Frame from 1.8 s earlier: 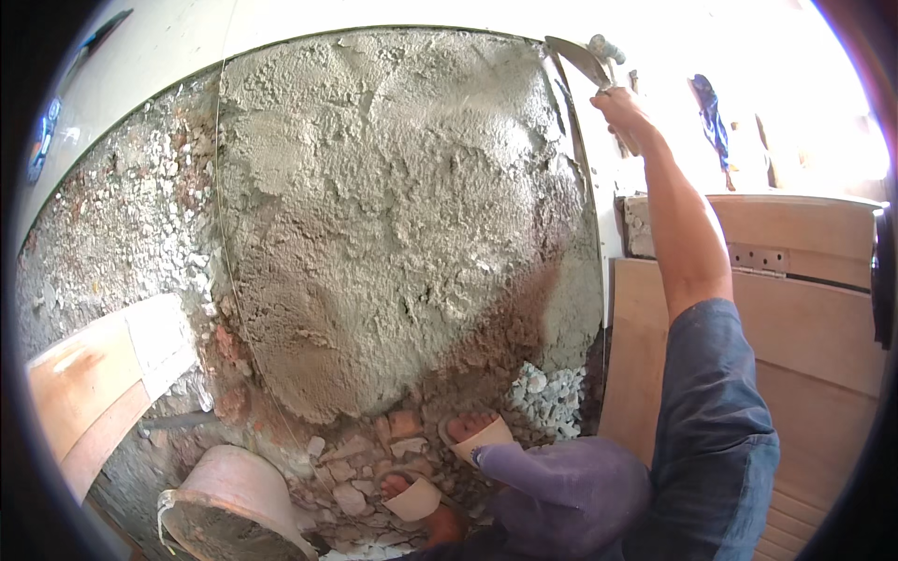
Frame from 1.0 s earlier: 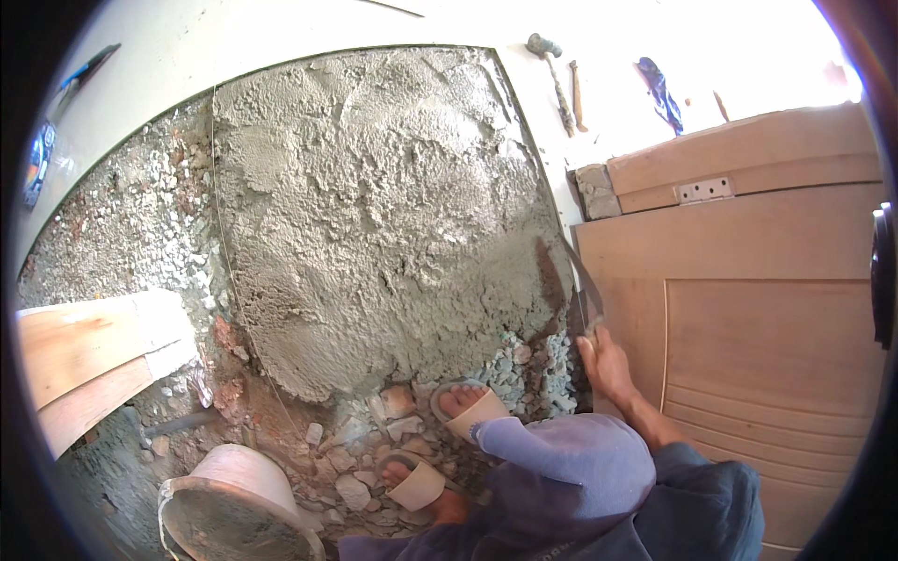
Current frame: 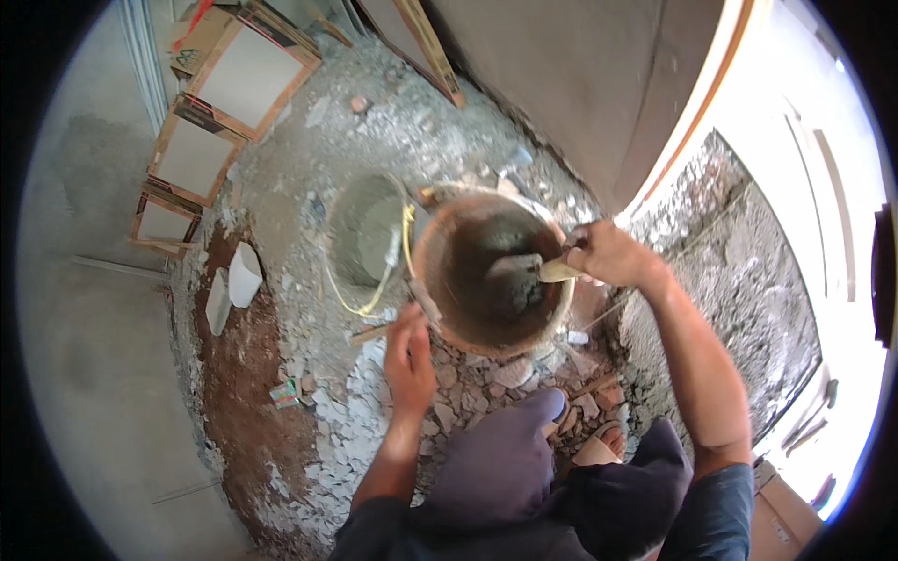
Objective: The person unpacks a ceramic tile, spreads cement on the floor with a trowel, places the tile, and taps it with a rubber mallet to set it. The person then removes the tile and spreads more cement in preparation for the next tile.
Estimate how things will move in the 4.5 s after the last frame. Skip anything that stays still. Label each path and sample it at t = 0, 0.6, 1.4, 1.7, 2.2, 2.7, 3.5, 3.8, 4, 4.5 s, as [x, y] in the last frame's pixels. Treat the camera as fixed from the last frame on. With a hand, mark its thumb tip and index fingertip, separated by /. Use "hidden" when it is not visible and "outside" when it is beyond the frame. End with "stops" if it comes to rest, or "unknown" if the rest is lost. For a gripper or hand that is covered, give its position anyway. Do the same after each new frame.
left hand: [423, 331]/[419, 311] outside/[375, 560] outside outside [225, 473]/[234, 470] [166, 387]/[179, 395] [184, 101]/[190, 106] [228, 53]/[236, 59] [295, 40]/[307, 45] [409, 40]/[423, 37]
right hand: [570, 260]/[578, 256] [760, 555]/[755, 549] [748, 548]/[740, 556] [641, 542]/[651, 526] [405, 424]/[422, 414] [217, 176]/[232, 173] [226, 174]/[234, 190] [298, 62]/[315, 74] [380, 47]/[401, 55] [431, 51]/[436, 52]

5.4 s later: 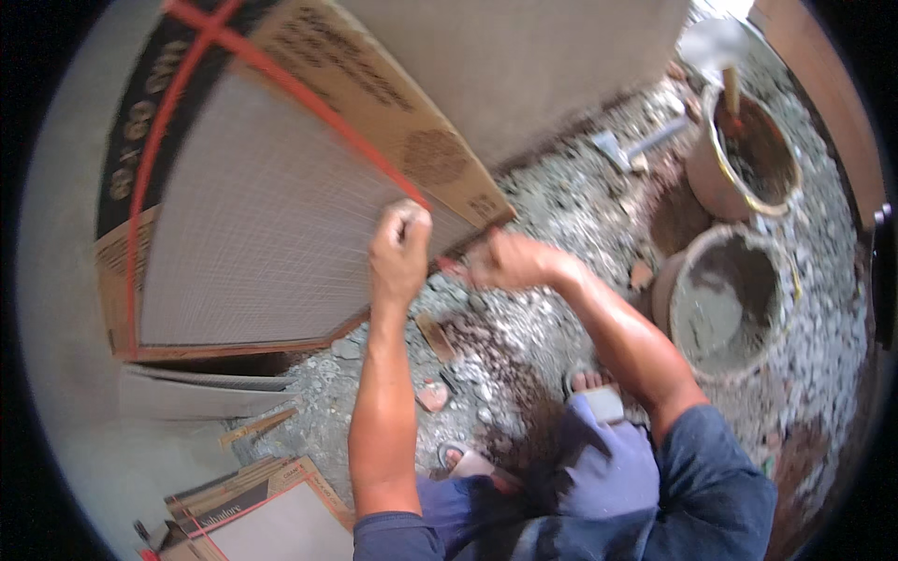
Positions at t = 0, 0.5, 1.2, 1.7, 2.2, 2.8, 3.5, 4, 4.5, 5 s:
red plastic packing strap: [358, 140] [243, 122] stops
red plastic packing strap: [210, 351] [210, 351] [230, 328] [235, 345] [227, 352] [225, 348] [224, 349] [228, 350] [228, 346] [245, 347]
left hand: [422, 219]/[421, 212] [228, 327]/[230, 317] [258, 331]/[257, 333] [256, 338]/[261, 333] [255, 351]/[253, 348] [256, 352]/[250, 347] [256, 350]/[248, 342] [261, 343]/[256, 341] [264, 343]/[259, 343] [278, 344]/[274, 335]
right hand: [472, 279]/[486, 277] [322, 188]/[337, 162] [288, 333]/[300, 314] [241, 343]/[250, 327] [230, 343]/[246, 332] [235, 342]/[249, 334] [232, 347]/[247, 337] [234, 342]/[250, 336] [236, 342]/[250, 332] [264, 356]/[268, 336]

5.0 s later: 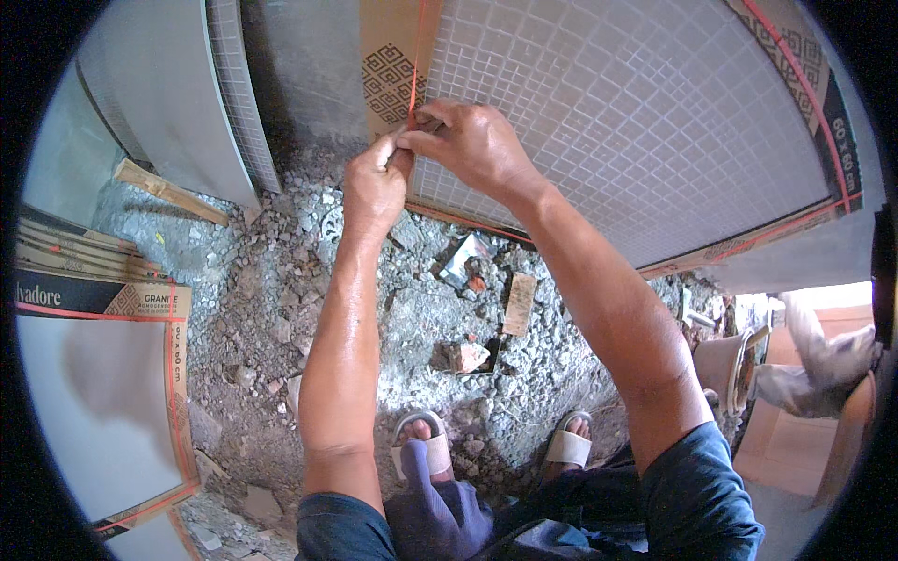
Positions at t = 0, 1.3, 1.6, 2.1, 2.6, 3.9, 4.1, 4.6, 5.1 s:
red plastic packing strap: [413, 101] [366, 54] stops
red plastic packing strap: [789, 59] [789, 59] [719, 3] [758, 60] [761, 48] [739, 337] stops
red plastic packing strap: [470, 223] [470, 223] [470, 223] [470, 223] [470, 223] [470, 223] [534, 246] [540, 252] [541, 257]
left hand: [406, 148]/[410, 133] outside outside [741, 45]/[736, 31] [763, 52]/[750, 30] [506, 257]/[507, 239] [506, 248]/[509, 230] [520, 263]/[519, 246] [530, 263]/[517, 258]
right hand: [405, 141]/[421, 128] [726, 36]/[747, 16] [766, 72]/[791, 65] [762, 80]/[771, 79] [758, 57]/[778, 77] [548, 270]/[551, 258] [543, 267]/[545, 256] [541, 263]/[543, 260] [546, 265]/[536, 260]

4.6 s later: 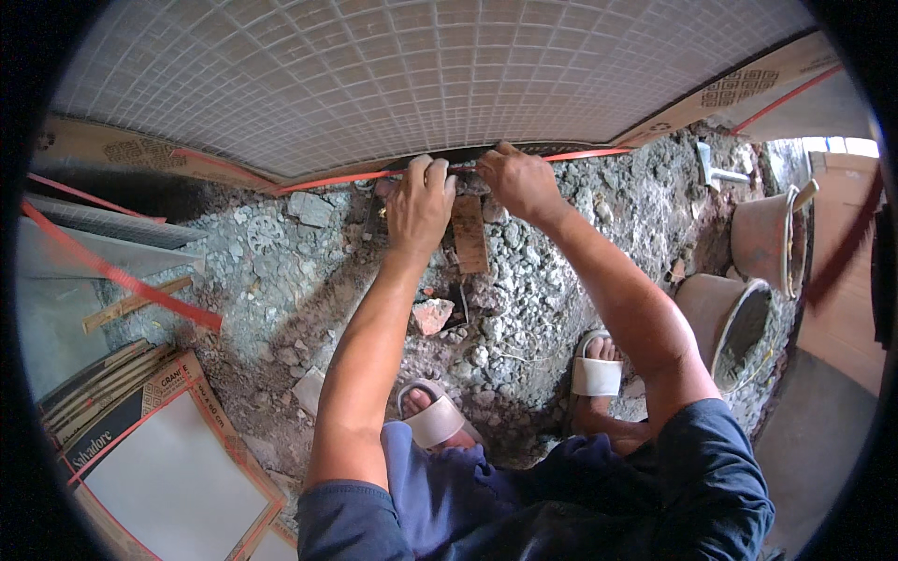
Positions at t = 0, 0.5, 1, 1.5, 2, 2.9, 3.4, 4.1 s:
red plastic packing strap: [463, 165] [470, 169] [476, 170] [477, 171] [477, 172] [643, 215] [728, 317] [728, 317]
left hand: [453, 183]/[443, 165] [470, 177]/[453, 177] [470, 176]/[455, 177] [470, 173]/[459, 178] [468, 174]/[465, 177] [389, 200]/[379, 185] [96, 102]/[91, 106] unknown
right hand: [483, 171]/[487, 166] [489, 173]/[477, 169] [488, 176]/[480, 171] [492, 176]/[478, 174] [486, 174]/[473, 169] [595, 293]/[606, 266] unknown

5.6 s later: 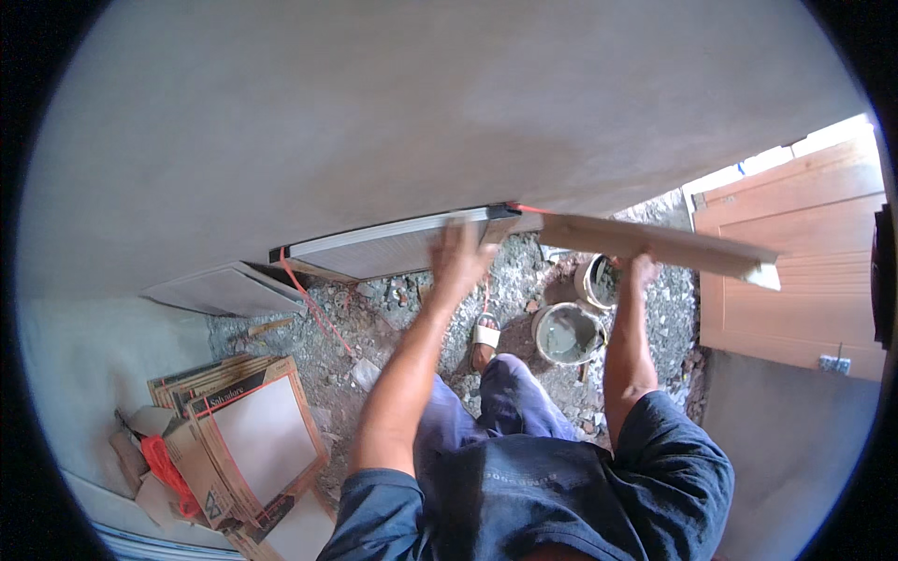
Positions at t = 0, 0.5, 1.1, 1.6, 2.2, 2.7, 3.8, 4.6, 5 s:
large white ceramic tile: [386, 252] [386, 252] [386, 252] [386, 252] [386, 252] [386, 252] [393, 251] [414, 305] [411, 300]
long cardboard edge cover with size label: [652, 245] [456, 348] [437, 327] stops
cardboard edge cover: [498, 229] [498, 229] [491, 237] [548, 262] [515, 342] stops
cardboard edge cover: [309, 268] [309, 268] [309, 268] [309, 268] [309, 268] [301, 264] [279, 311] stops
left hand: [498, 249]/[471, 210] [434, 260]/[416, 230] [430, 261]/[417, 233] [428, 257]/[416, 230] [404, 254]/[385, 233] [294, 254]/[274, 249] [282, 253]/[272, 257] [300, 319]/[289, 324] [306, 313]/[289, 312]
right hand: [630, 250]/[638, 256] [515, 295]/[521, 288] [492, 229]/[492, 217] [603, 282]/[603, 271] [531, 303]/[532, 303] [518, 206]/[525, 212] [523, 208]/[524, 218] [521, 285]/[529, 290] [510, 282]/[527, 281]

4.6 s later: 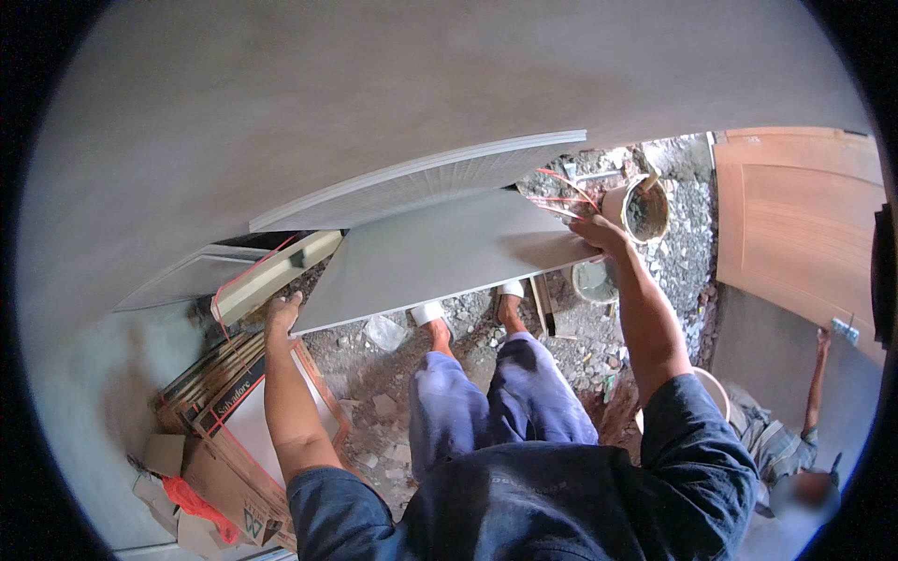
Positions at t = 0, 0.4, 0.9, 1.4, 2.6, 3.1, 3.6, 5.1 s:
large white ceramic tile: [442, 255] [432, 251] [421, 262] [416, 332] [506, 410] [534, 392] [602, 378] [668, 291]
left hand: [300, 294]/[288, 300] [307, 285]/[286, 286] [311, 298]/[295, 308] [305, 384]/[289, 387] [593, 411]/[588, 399] [630, 377]/[623, 368] [684, 353]/[673, 339] [723, 297]/[709, 300]
right hand: [572, 226]/[577, 230] [558, 221]/[573, 219] [557, 233]/[556, 234] [552, 372]/[558, 373] [501, 519]/[489, 524] [541, 508]/[532, 514] [634, 481]/[623, 487] [753, 332]/[749, 339]

